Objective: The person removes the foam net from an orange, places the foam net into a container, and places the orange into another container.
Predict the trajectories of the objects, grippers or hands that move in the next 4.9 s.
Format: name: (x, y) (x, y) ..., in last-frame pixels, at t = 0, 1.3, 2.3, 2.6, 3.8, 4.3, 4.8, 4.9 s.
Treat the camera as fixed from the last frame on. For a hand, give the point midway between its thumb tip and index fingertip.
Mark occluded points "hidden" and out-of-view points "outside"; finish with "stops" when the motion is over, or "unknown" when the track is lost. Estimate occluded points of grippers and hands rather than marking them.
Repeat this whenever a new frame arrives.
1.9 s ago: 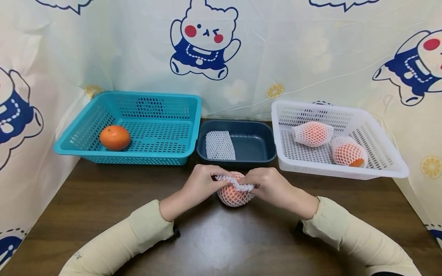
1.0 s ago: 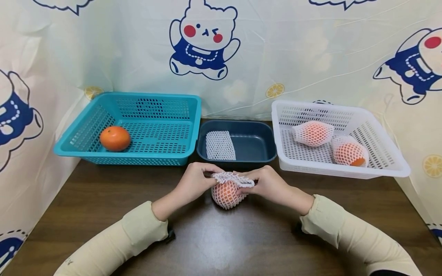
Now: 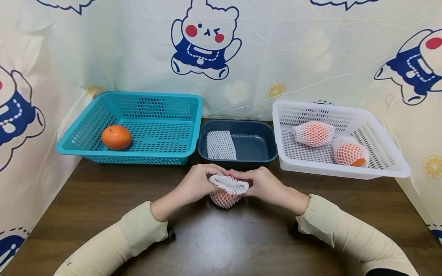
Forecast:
orange: (225, 192) (223, 186) (223, 190) (222, 190) (214, 181) (197, 166) (177, 146) (174, 145)
white foam net: (228, 189) (226, 174) (238, 134) (235, 137) (235, 140) stops
left hand: (221, 183) (220, 181) (222, 191) (223, 191) (216, 178) (198, 161) (176, 139) (172, 136)
right hand: (225, 183) (226, 172) (237, 132) (240, 128) (224, 139) (210, 140) (196, 139) (194, 140)

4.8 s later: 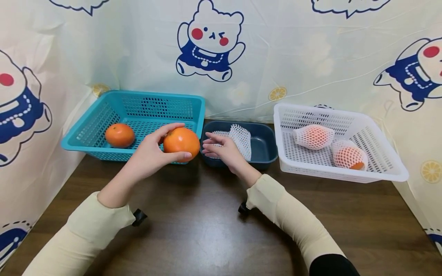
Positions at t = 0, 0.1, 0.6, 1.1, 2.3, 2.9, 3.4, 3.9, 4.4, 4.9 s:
orange: (182, 144) (178, 143) (163, 133) (151, 132) (142, 142) stops
left hand: (180, 138) (176, 135) (161, 125) (150, 127) (136, 140) (141, 132) (149, 118) (160, 110) (190, 113) (219, 122)
right hand: (198, 139) (196, 139) (192, 140) (192, 140) (192, 140) (193, 142) (196, 145) (219, 145) (250, 139) (281, 129)

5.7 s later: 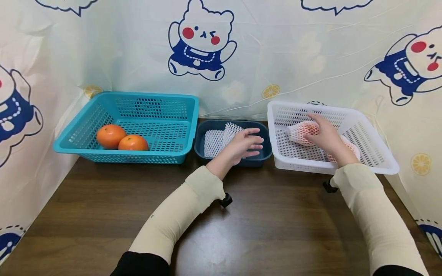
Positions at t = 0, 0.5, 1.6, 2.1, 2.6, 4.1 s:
orange: (309, 133) (308, 134) (309, 139) (310, 140) (307, 135) (268, 155)
white foam net: (305, 133) (303, 133) (304, 137) (304, 137) (303, 132) (267, 152)
left hand: (255, 134) (267, 141) (268, 142) (267, 142) (265, 143) (236, 147)
right hand: (300, 124) (298, 132) (302, 136) (300, 139) (297, 134) (258, 152)

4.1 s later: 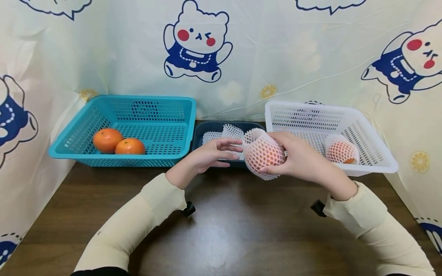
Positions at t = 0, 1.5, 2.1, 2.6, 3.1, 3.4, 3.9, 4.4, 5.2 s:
orange: (265, 157) (231, 188) (232, 192) (225, 196) (227, 197) (225, 198) (225, 196) stops
white foam net: (264, 154) (231, 186) (232, 190) (227, 192) (227, 193) (226, 194) (226, 192) (226, 190) (224, 186)
left hand: (234, 149) (223, 175) (221, 180) (218, 175) (220, 186) (216, 188) (214, 180) (217, 187) (217, 180)
right hand: (256, 153) (225, 181) (228, 181) (226, 183) (227, 185) (224, 187) (228, 188) (225, 184) (226, 184)

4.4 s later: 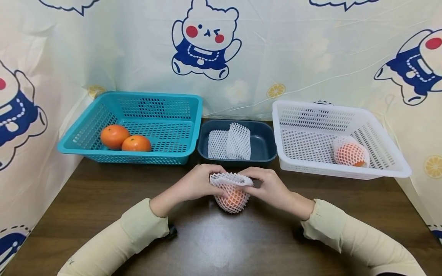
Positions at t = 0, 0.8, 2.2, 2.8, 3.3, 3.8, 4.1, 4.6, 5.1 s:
white foam net: (231, 190) (229, 186) (245, 141) (241, 132) (236, 131) (242, 129) (244, 132) (239, 141) (239, 142)
left hand: (223, 187) (222, 180) (226, 196) stops
right hand: (230, 184) (231, 184) (242, 142) (250, 130) (232, 145) (238, 136) (245, 131) (231, 149) (231, 149)

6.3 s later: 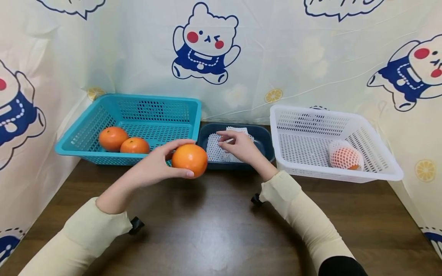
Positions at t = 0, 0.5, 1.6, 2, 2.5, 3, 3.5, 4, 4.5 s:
orange: (189, 161) (168, 137) (162, 143) (161, 145) stops
left hand: (187, 156) (165, 130) (157, 142) (156, 143) (160, 137) (167, 128) (179, 129) (204, 140) (231, 145)
right hand: (211, 139) (195, 140) (188, 141) (187, 141) (189, 142) (199, 142) (224, 148) (267, 148) (319, 136)

